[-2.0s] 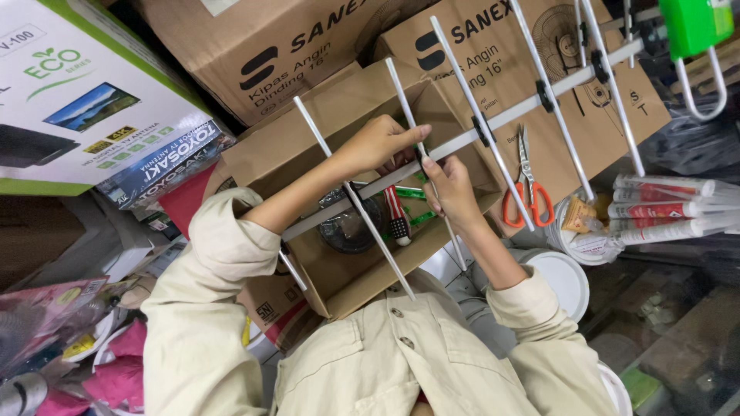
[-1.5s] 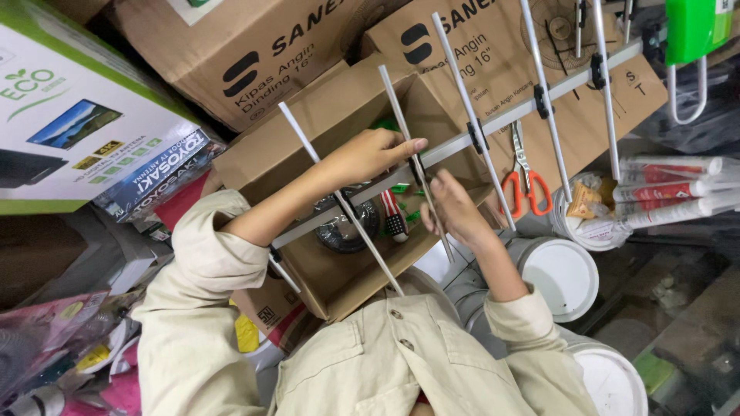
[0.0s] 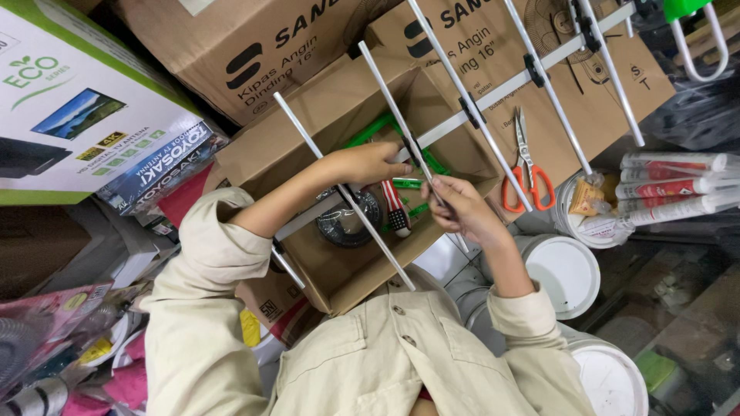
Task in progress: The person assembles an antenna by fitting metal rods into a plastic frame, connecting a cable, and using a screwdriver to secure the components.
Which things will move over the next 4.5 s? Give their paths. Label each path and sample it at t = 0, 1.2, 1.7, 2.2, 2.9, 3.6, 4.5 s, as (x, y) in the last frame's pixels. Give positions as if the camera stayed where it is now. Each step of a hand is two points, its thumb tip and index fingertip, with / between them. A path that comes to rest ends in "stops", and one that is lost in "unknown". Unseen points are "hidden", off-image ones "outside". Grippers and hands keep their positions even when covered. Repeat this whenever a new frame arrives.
left hand: (410, 171)/(390, 172) (321, 99)/(307, 89) (320, 96)/(311, 92) (337, 78)/(343, 77) (384, 170)/(365, 171) stops
right hand: (437, 181)/(428, 194) (403, 264)/(411, 237) (386, 263)/(393, 269) (429, 214)/(423, 207) (439, 212)/(429, 205) (446, 214)/(438, 206) (505, 207)/(510, 191)

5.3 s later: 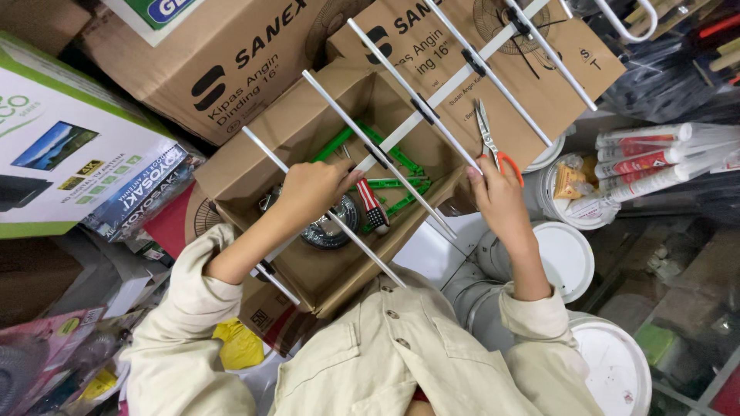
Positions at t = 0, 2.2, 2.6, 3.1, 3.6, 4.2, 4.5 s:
metal antenna with green housing: (424, 110) (433, 104) (442, 99) (441, 94) (434, 79) (446, 77) (445, 81)
thin aluminium rod: (423, 106) (434, 100) (444, 97) (444, 92) (439, 79) (451, 76) (449, 79)
left hand: (361, 177)/(342, 179) (311, 118)/(279, 130) (337, 217)/(318, 215) (339, 211)/(319, 209) (264, 202)/(253, 182) (249, 207)/(268, 205) (252, 205)/(269, 202)
right hand: (472, 170)/(476, 164) (378, 246)/(375, 232) (385, 240)/(382, 226) (390, 234)/(391, 218) (404, 221)/(403, 204) (393, 221)/(392, 205) (391, 221)/(390, 205)

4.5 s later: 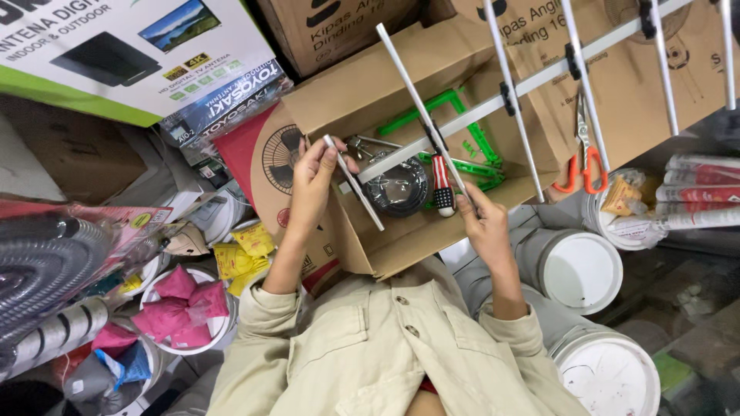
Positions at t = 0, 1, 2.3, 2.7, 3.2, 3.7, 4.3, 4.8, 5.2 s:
metal antenna with green housing: (573, 61) (546, 62) (500, 76) (451, 111) (457, 113) (452, 125) stops
thin aluminium rod: (579, 60) (551, 62) (497, 57) (443, 97) (449, 100) (446, 115) stops
left hand: (331, 146)/(345, 148) (392, 166)/(374, 151) (422, 122)/(395, 101) (448, 141)/(420, 121) (446, 134)/(428, 121) (442, 146)/(427, 124) (439, 147)/(424, 124) (435, 147)/(422, 123) (431, 146)/(422, 120)
right hand: (458, 198)/(460, 181) (515, 200)/(529, 169) (530, 161)/(524, 157) (493, 184)/(488, 182) (492, 189)/(489, 188) (560, 177)/(585, 161) (634, 154)/(651, 145) (617, 149)/(614, 149) (617, 148)/(614, 146)

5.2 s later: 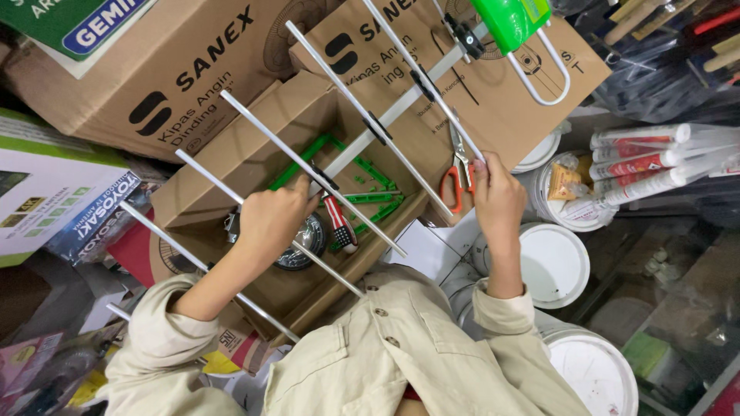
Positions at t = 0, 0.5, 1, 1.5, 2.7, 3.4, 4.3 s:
metal antenna with green housing: (323, 179) (332, 178) (333, 174) (342, 174) (346, 173) stops
thin aluminium rod: (316, 174) (312, 172) (293, 181) (302, 170) (303, 178) (294, 183) (405, 246)
left hand: (317, 202)/(301, 180) (325, 201)/(309, 182) (327, 191)/(314, 175) (333, 198)/(313, 193) (322, 190)/(317, 190) (325, 189)/(319, 186) (333, 187)/(317, 185)
right hand: (479, 161)/(479, 159) (398, 228)/(400, 208) (377, 222)/(378, 210) (382, 222)/(383, 216) (368, 188)/(375, 211) (365, 200)/(361, 197) (482, 261)/(476, 244)

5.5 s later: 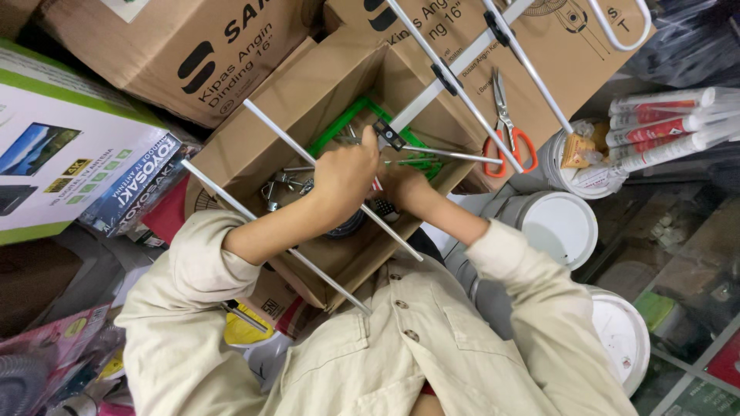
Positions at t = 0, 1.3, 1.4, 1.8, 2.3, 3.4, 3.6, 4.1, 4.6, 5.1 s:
stars-and-stripes screwdriver: (377, 192) (432, 172) (446, 172) (492, 185) (514, 138) (467, 128) (456, 131) (451, 155) (484, 152) (452, 141)
left hand: (361, 174)/(362, 135) (402, 158)/(362, 124) (402, 154)/(362, 138) (401, 152)/(362, 161) (403, 163)/(370, 150) (404, 156)/(370, 151) (403, 158)/(369, 144) (368, 165)/(366, 151) (365, 161)/(365, 150) (373, 160)/(370, 151)
right hand: (374, 196)/(383, 174) (461, 181)/(468, 159) (477, 180)/(490, 159) (541, 188)/(547, 149) (600, 160)/(584, 113) (512, 152)/(509, 101) (504, 162)/(490, 109) (443, 194)/(443, 169) (496, 136)/(503, 129) (485, 179)/(457, 152)

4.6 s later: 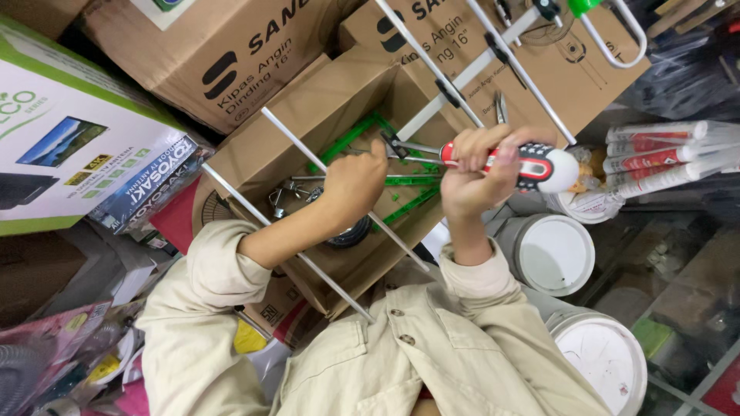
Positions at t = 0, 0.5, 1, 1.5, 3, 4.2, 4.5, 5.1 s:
stars-and-stripes screwdriver: (491, 161) (469, 150) (459, 167) (459, 165) (449, 134) (446, 137) (453, 150) (449, 153)
right hand: (501, 148)/(506, 141) (492, 186)/(465, 161) (466, 204)/(456, 186) (466, 179)/(467, 153) (495, 172)/(441, 154) (427, 151)/(430, 119) (464, 204)/(439, 170) (430, 179)/(429, 164)

